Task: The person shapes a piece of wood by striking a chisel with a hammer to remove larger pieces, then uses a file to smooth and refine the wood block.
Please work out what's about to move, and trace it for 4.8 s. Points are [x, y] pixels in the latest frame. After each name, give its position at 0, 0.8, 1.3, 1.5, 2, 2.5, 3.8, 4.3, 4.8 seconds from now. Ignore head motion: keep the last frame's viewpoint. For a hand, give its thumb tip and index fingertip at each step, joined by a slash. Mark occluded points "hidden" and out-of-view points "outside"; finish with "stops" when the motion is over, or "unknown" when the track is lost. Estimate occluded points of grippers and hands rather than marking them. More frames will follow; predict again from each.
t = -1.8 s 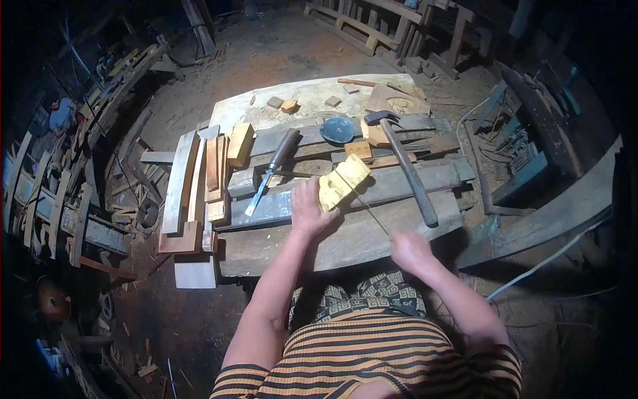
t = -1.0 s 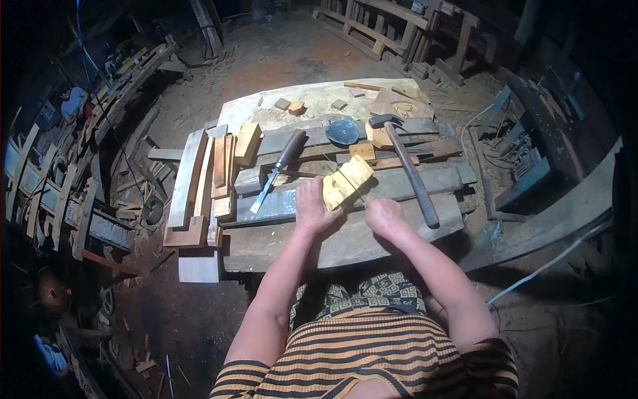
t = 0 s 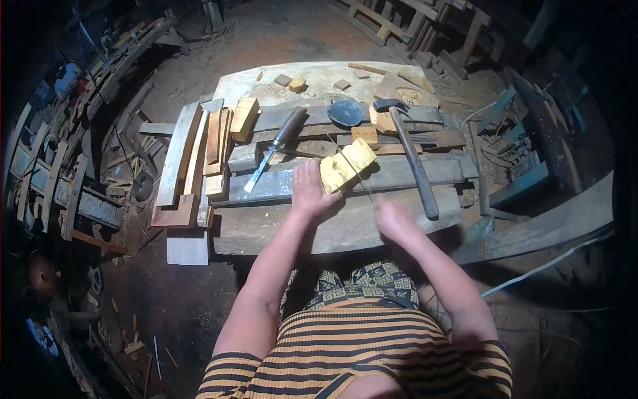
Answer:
long thin metal file: [354, 172] [352, 167] [347, 161] [372, 198] [351, 168] [342, 155] [358, 175] [344, 158] [347, 161]
right hand: [382, 211]/[383, 208] [381, 204]/[379, 202] [373, 196]/[374, 196] [397, 232]/[398, 228] [381, 207]/[381, 206] [370, 190]/[370, 188] [385, 215]/[387, 213] [374, 198]/[376, 197] [374, 195]/[375, 195]

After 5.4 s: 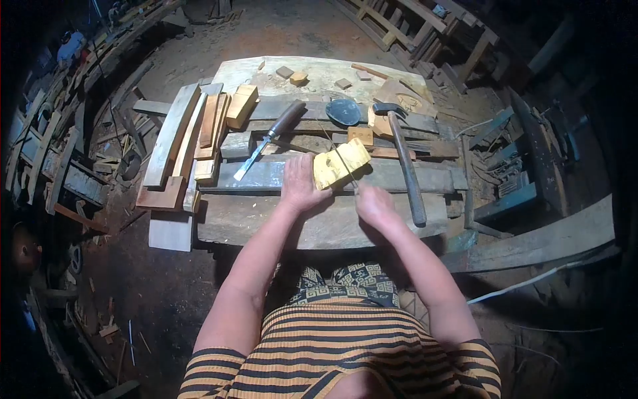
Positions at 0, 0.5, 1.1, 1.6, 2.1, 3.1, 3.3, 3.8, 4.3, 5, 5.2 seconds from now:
long thin metal file: [341, 159] [344, 163] [342, 161] [341, 154] [326, 172] [339, 160] [328, 169] [326, 173] [348, 203] [328, 174] [318, 159]
right hand: [363, 196]/[365, 196] [369, 206]/[370, 205] [366, 201]/[368, 199] [360, 203]/[364, 203] [349, 213]/[353, 212] [358, 213]/[360, 212] [350, 211]/[354, 211] [349, 216]/[351, 214] [370, 249]/[373, 246] [352, 218]/[356, 217] [345, 203]/[348, 203]

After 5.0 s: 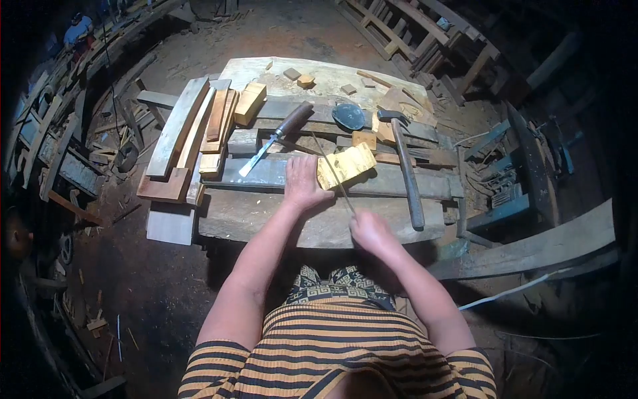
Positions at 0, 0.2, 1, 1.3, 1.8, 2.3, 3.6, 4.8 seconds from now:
long thin metal file: [334, 175] [325, 159] [351, 206] [323, 154] [324, 155] [334, 174] [325, 155] [334, 170]
right hand: [356, 219]/[359, 218] [349, 203]/[352, 204] [369, 250]/[372, 246] [343, 196]/[347, 197] [345, 199]/[349, 201] [355, 213]/[356, 214] [345, 197]/[347, 200] [350, 210]/[353, 213]

